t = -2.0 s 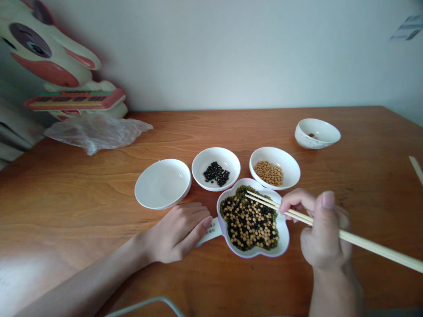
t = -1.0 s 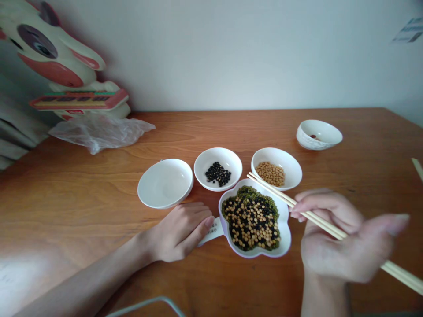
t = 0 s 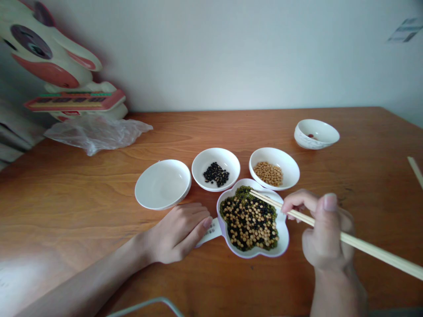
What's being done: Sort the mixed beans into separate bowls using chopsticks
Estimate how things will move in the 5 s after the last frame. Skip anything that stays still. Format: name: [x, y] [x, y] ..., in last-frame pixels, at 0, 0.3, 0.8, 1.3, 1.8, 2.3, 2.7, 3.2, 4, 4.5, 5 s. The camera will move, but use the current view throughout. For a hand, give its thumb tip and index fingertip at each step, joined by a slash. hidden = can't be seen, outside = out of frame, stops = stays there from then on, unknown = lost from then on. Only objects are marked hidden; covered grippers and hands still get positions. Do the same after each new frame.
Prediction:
right hand: [327, 202]/[285, 217] [325, 203]/[283, 217] [321, 200]/[282, 217] [322, 201]/[283, 219] [315, 201]/[282, 217] [323, 199]/[284, 217] [321, 200]/[284, 218] [315, 199]/[282, 218] [316, 200]/[281, 219] [315, 200]/[280, 219] [338, 202]/[286, 217]

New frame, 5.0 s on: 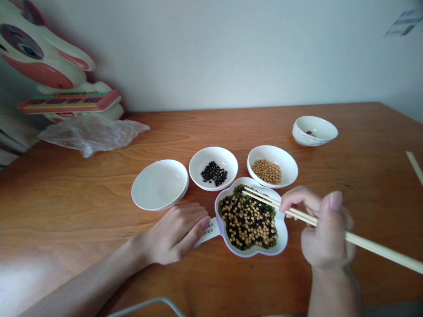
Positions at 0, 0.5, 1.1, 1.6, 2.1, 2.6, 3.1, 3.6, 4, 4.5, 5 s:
pair of wooden chopsticks: [334, 231] [324, 242] [334, 230] [331, 230] [335, 230] [334, 230] [335, 230] [335, 227] [327, 235] [339, 259] [342, 275]
left hand: [207, 224]/[199, 238] [207, 224]/[198, 238] [208, 223]/[198, 237] [208, 223]/[198, 236] [207, 223]/[198, 236] [207, 223]/[198, 237] [208, 223]/[198, 237] [207, 223]/[198, 237] [208, 224]/[200, 238] [209, 225]/[201, 237] [201, 224]/[205, 230]
right hand: [337, 199]/[284, 216] [333, 200]/[263, 206] [316, 196]/[280, 218] [309, 195]/[278, 217] [319, 196]/[281, 216] [314, 193]/[280, 216] [314, 194]/[283, 216] [368, 200]/[298, 218] [336, 192]/[268, 207] [396, 269]/[323, 250] [360, 257]/[303, 249]

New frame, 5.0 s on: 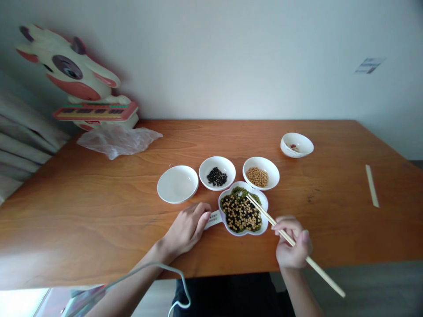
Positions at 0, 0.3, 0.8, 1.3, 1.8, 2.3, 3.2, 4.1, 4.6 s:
pair of wooden chopsticks: [296, 245] [292, 242] [292, 244] [307, 215] [307, 215] [296, 221] [291, 209] [282, 210] [279, 214]
left hand: [208, 214]/[210, 219] [202, 218]/[200, 220] [199, 215]/[200, 227] [197, 213]/[198, 226] [198, 217]/[196, 226] [222, 232]/[218, 244] [217, 223]/[214, 237] stops
right hand: [307, 234]/[276, 231] [298, 229]/[273, 230] [296, 231]/[273, 234] [299, 201]/[281, 209] [293, 201]/[277, 208] [283, 210]/[272, 216] [286, 194]/[271, 209] [279, 195]/[265, 215] [274, 199]/[261, 217]

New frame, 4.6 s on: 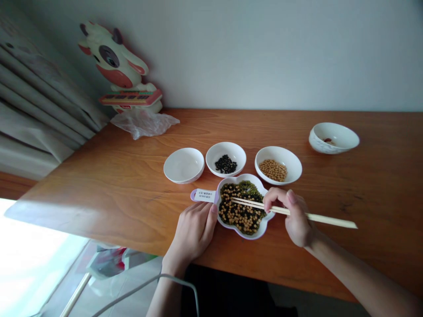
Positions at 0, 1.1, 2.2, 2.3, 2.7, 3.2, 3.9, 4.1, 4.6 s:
pair of wooden chopsticks: [294, 213] [286, 221] [304, 211] [309, 213] [319, 217] [298, 217] [297, 216] stops
right hand: [290, 193]/[270, 214] [273, 206]/[260, 217] [292, 192]/[275, 203] [294, 193]/[276, 205] [301, 194]/[281, 207] [284, 200]/[270, 210] [295, 199]/[269, 212] [295, 195]/[268, 211] [293, 194]/[269, 213]

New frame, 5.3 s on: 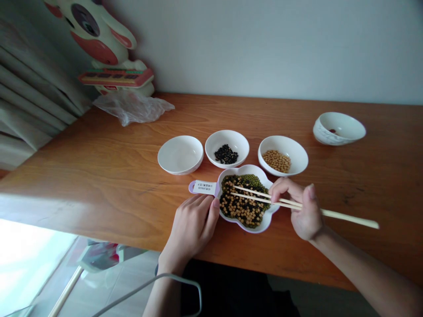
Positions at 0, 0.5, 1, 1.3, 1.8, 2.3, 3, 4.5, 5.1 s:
right hand: [313, 189]/[276, 206] [307, 186]/[277, 205] [310, 184]/[276, 205] [305, 188]/[274, 206] [293, 188]/[272, 206] [291, 184]/[273, 204] [300, 185]/[269, 201] [290, 188]/[270, 204] [294, 190]/[268, 204]

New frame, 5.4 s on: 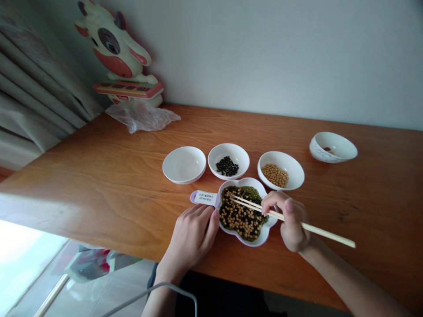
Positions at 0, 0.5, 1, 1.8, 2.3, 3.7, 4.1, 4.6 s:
pair of wooden chopsticks: [294, 221] [313, 230] [364, 239] [350, 227] [362, 240] [310, 216] stops
yellow soybean: hidden [237, 194] [277, 167] [281, 166] hidden hidden hidden hidden
right hand: [288, 204]/[266, 217] [312, 216]/[277, 222] [372, 230]/[315, 210] [346, 208]/[310, 201] [370, 224]/[312, 216] [312, 197]/[284, 221] stops

